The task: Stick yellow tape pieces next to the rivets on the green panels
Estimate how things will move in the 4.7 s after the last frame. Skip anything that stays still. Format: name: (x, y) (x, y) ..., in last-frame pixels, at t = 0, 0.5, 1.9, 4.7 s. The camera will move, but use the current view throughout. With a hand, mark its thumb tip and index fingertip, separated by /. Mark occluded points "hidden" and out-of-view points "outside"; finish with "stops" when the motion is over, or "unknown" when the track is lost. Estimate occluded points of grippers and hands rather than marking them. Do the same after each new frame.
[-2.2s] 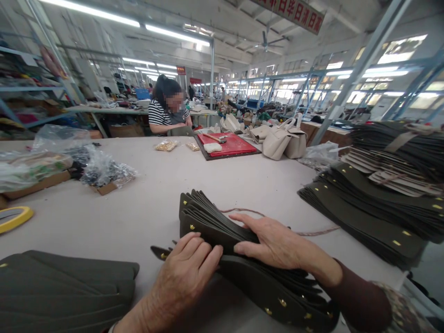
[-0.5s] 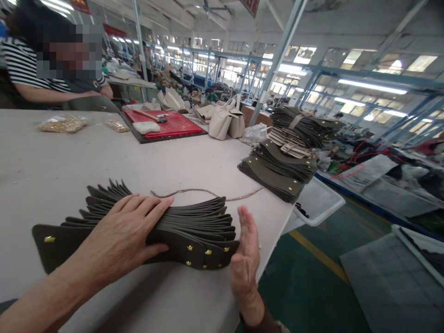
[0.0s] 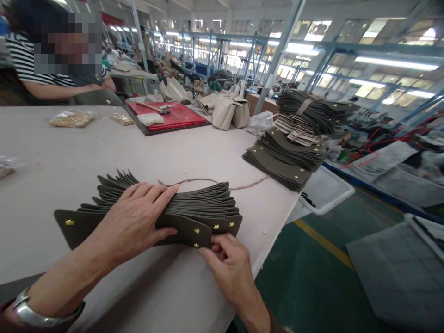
stack of green panels with yellow tape: (153, 216) (163, 212) (164, 214) (278, 155)
left hand: (174, 224)/(178, 189) (171, 223)/(180, 188) (169, 215)/(180, 194) unknown
right hand: (204, 248)/(204, 245) (237, 243)/(255, 219) (228, 288)/(234, 200) (308, 162)/(306, 162)

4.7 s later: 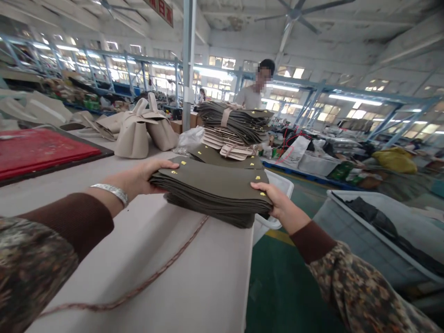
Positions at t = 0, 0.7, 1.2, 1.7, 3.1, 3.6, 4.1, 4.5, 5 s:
stack of green panels with yellow tape: (214, 185) (211, 184) (212, 180) (212, 175) hidden hidden hidden hidden hidden
right hand: (250, 186)/(248, 187) (246, 183)/(246, 183) (223, 211)/(226, 182) (214, 213)/(219, 181) unknown

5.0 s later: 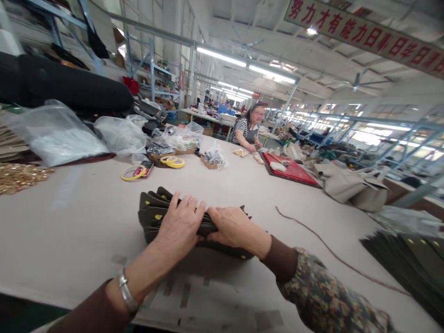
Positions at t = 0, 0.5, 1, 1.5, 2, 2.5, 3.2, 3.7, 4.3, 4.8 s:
stack of green panels with yellow tape: (198, 227) (200, 222) (194, 223) (195, 220) (195, 227) (193, 229) (192, 228) (193, 227) (189, 238) (193, 229)
left hand: (200, 237)/(210, 211) (198, 230)/(208, 210) (197, 231)/(209, 211) (199, 231)/(207, 211) (184, 229)/(193, 214) (181, 233)/(192, 213) (180, 233)/(191, 211) (181, 233)/(192, 223) (184, 245)/(191, 238) (184, 239)/(194, 208)
right hand: (209, 236)/(208, 216) (260, 231)/(264, 214) (276, 218)/(276, 201) (208, 245)/(214, 206) (209, 216)/(204, 211) (207, 218)/(204, 214) (209, 216)/(206, 217) (206, 215)/(206, 216) (212, 217)/(214, 218) (207, 215)/(206, 223)

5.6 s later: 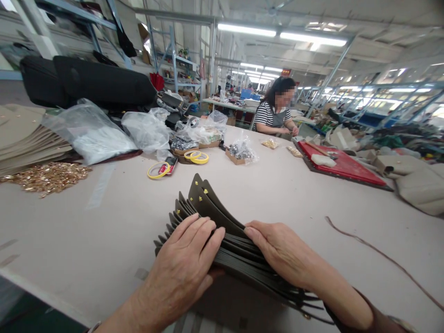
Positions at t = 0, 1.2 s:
right hand: (245, 227)/(249, 247) (243, 218)/(247, 237)

